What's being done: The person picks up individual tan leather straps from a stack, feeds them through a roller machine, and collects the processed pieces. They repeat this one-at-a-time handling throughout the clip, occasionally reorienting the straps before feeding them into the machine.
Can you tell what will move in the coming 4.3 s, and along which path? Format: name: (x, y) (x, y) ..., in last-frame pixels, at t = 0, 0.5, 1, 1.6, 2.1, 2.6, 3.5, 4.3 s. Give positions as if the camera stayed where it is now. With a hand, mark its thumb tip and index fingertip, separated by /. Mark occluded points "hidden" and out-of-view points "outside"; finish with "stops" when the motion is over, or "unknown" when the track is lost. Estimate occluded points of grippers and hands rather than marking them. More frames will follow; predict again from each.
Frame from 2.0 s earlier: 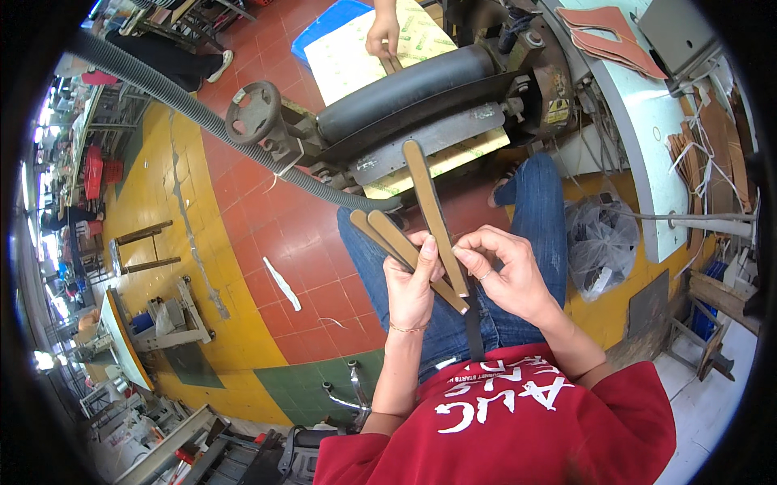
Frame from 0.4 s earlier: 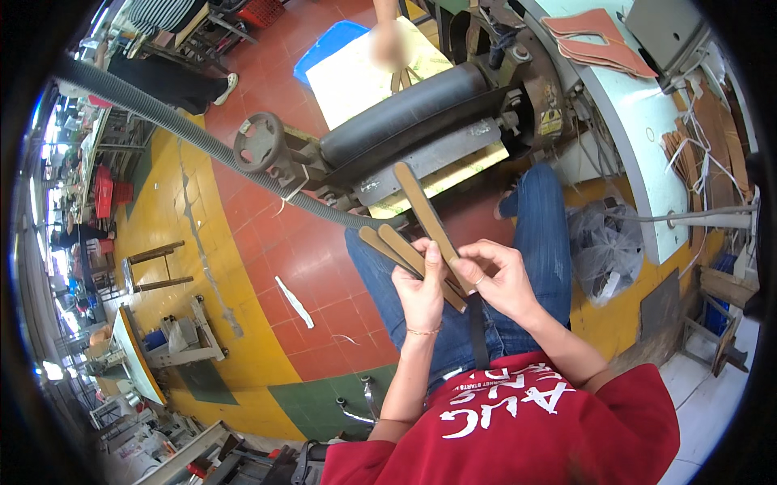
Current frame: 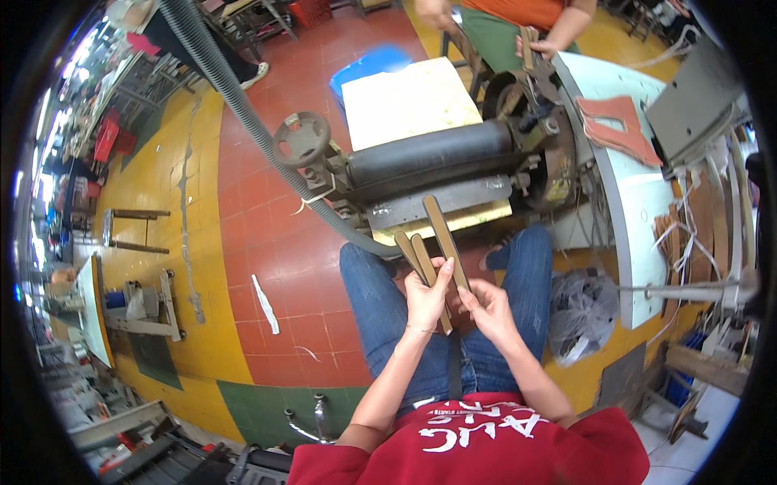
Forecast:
tan leather strap: (446, 242) (441, 195) (413, 117) (413, 117) hidden hidden hidden hidden
tan leather strap: (429, 276) (433, 278) (439, 263) (459, 204) (462, 223) (424, 119) stops
tan leather strap: (415, 264) (420, 272) (419, 255) (411, 283) (419, 280) (426, 277) (433, 207) (409, 110)
left hand: (451, 264)/(450, 266) (411, 258)/(434, 247) (422, 250)/(432, 239) (400, 268)/(414, 255) unknown
right hand: (461, 291)/(458, 293) (466, 213)/(458, 220) (456, 305)/(453, 306) (468, 215)/(462, 220) (475, 254)/(467, 254) (457, 289)/(445, 292) (444, 216)/(437, 216) (430, 290)/(432, 287)

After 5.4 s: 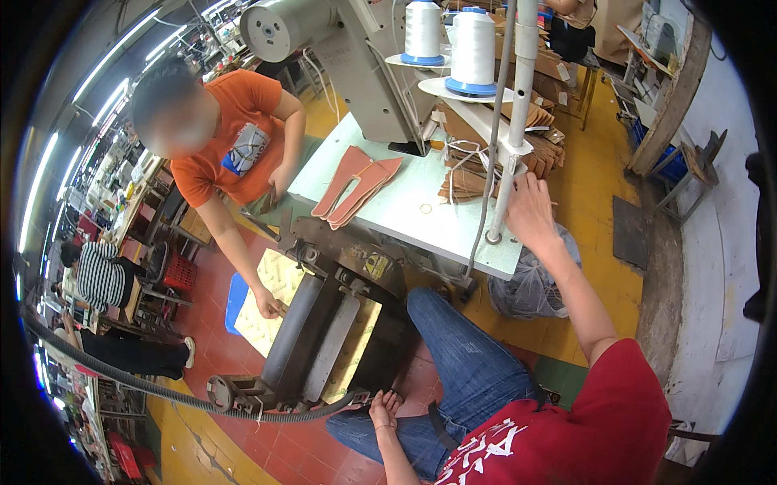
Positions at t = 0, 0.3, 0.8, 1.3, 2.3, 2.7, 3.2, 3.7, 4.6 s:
bundle of tan leather straps: hidden hidden (540, 206) (533, 293) (415, 403) (409, 405) (422, 395) (429, 381) (409, 392)
white tie string: (464, 164) (464, 164) (464, 164) (483, 210) (512, 301) (583, 211) (545, 308) hidden hidden
yellow rubber band: hidden hidden hidden hidden (415, 405) (408, 406) (415, 390) (424, 375) (403, 389)
left hand: (377, 393)/(381, 390) (378, 393)/(383, 389) (379, 392)/(384, 387) (401, 392)/(417, 376) (429, 397)/(422, 387) (417, 399)/(414, 391) (430, 399)/(419, 383) (444, 385)/(429, 367) (431, 397)/(382, 380)
right hand: (507, 205)/(510, 191) (504, 195)/(506, 180) (550, 215)/(553, 181) (540, 290)/(518, 287) (550, 265)/(540, 276) (607, 207)/(599, 198) (549, 289)/(546, 291) (518, 296)/(520, 293) (426, 388)/(409, 380)

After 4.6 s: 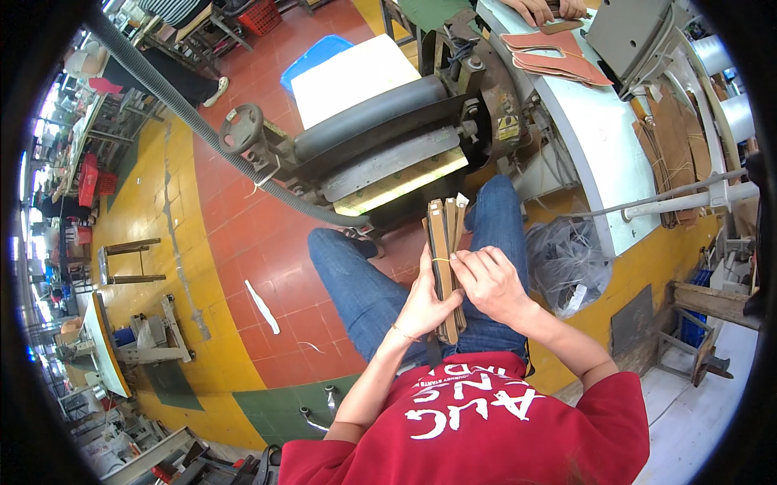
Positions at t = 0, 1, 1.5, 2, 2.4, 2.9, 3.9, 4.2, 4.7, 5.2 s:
bundle of tan leather straps: (444, 267) (437, 261) (418, 280) (273, 268) (349, 275) (334, 279) (406, 276) (390, 278) (386, 261) (378, 261)
yellow rubber band: (442, 259) (433, 254) (433, 304) hidden hidden hidden hidden hidden hidden hidden
left hand: (459, 289)/(428, 234) (449, 283)/(432, 240) (409, 248)/(425, 250) (221, 257)/(233, 249) (303, 258)/(316, 247) (332, 261)/(324, 252) (402, 285)/(420, 257) (391, 259)/(411, 254) (405, 248)/(401, 239) (391, 256)/(386, 243)
right hand: (464, 277)/(458, 255) (454, 266)/(448, 245) (430, 321)/(467, 308) (487, 260)/(495, 261) (595, 145)/(597, 148) (483, 232)/(473, 229) (394, 279)/(412, 243) (421, 281)/(432, 246) (433, 274)/(441, 264) (567, 151)/(579, 147)

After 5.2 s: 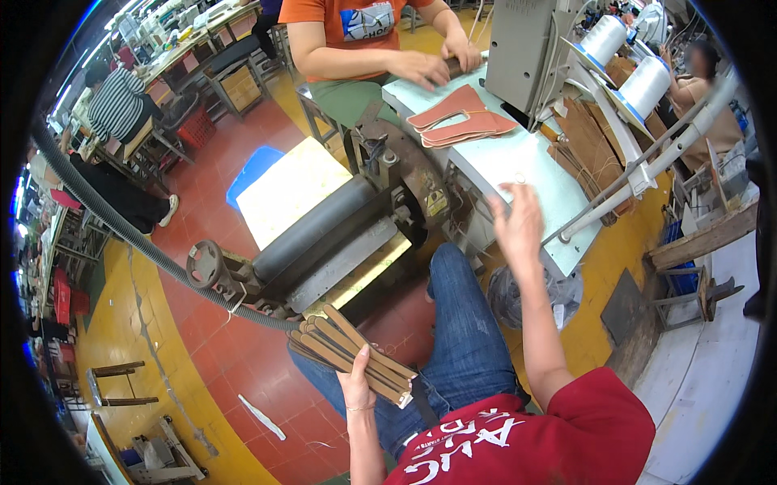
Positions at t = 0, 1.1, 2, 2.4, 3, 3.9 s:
tan leather strap: hidden (370, 337) (356, 261) (294, 204) stops
tan leather strap: hidden hidden hidden (342, 347) (352, 284) (290, 213)
left hand: (365, 349)/(357, 338) (371, 343)/(366, 336) (346, 352)/(354, 338) (343, 341)/(357, 322) (347, 337)/(352, 326) (356, 328)/(354, 324)
right hand: (491, 205)/(501, 197) (403, 341)/(409, 323) (370, 262)/(370, 262) (393, 378)/(399, 359) (394, 293)/(391, 296) (400, 337)/(402, 342)

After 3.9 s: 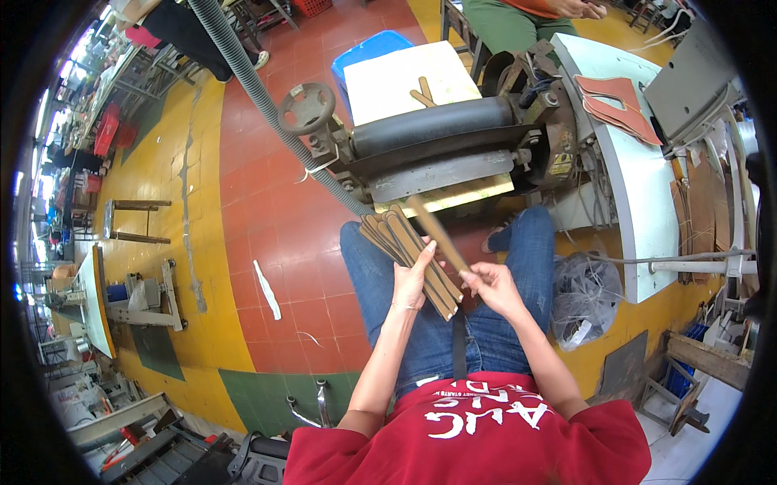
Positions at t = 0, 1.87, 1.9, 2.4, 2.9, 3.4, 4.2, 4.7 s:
bundle of tan leather straps: (410, 258) (412, 257) (409, 256) (412, 273) (419, 274) (424, 279) (393, 270) (415, 293)
tan leather strap: (439, 236) (455, 240) (464, 237) (452, 171) (411, 82) (427, 90) (444, 270) (468, 274)
left hand: (430, 244)/(427, 239) (422, 240)/(428, 238) (421, 240)/(426, 238) (426, 257)/(431, 259) (433, 259)/(433, 261) (438, 265)/(440, 268) (432, 265)/(432, 253) (457, 299)/(455, 287)
right hand: (465, 274)/(463, 279) (464, 259)/(467, 260) (467, 254)/(468, 256) (459, 212)/(468, 202) (427, 76)/(438, 74) (427, 116)/(440, 112) (466, 302)/(468, 281) (496, 319)/(493, 311)

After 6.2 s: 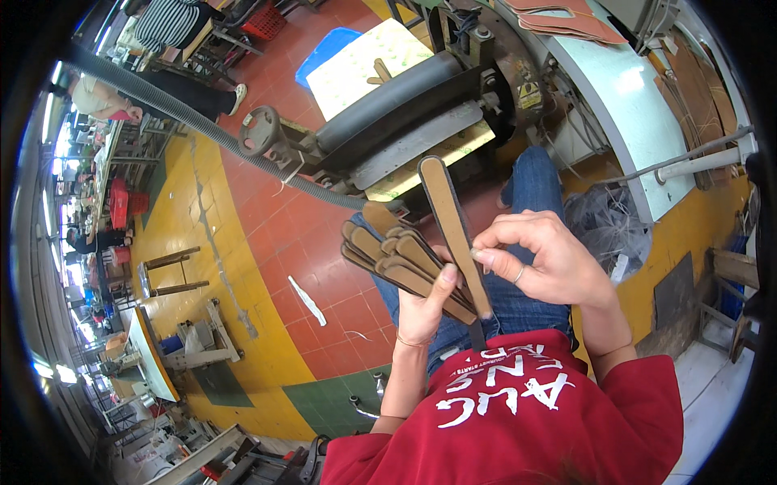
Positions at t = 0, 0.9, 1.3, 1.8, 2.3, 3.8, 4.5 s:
bundle of tan leather straps: (407, 264) (418, 265) (430, 268) (400, 261) (417, 254) (423, 247) (413, 233)
tan leather strap: (455, 236) (451, 260) (460, 270) (444, 247) (478, 250) (462, 239) (450, 190)
left hand: (452, 268)/(449, 260) (440, 267)/(456, 250) (452, 277)/(465, 269) (435, 249)/(436, 245) (456, 255)/(453, 250) (463, 247)/(458, 241) (445, 229)/(441, 224)
right hand: (484, 256)/(483, 252) (475, 271)/(472, 267) (483, 267)/(481, 262) (479, 237)/(477, 219) (477, 235)/(459, 226) (469, 229)/(447, 228) (474, 209)/(465, 209)

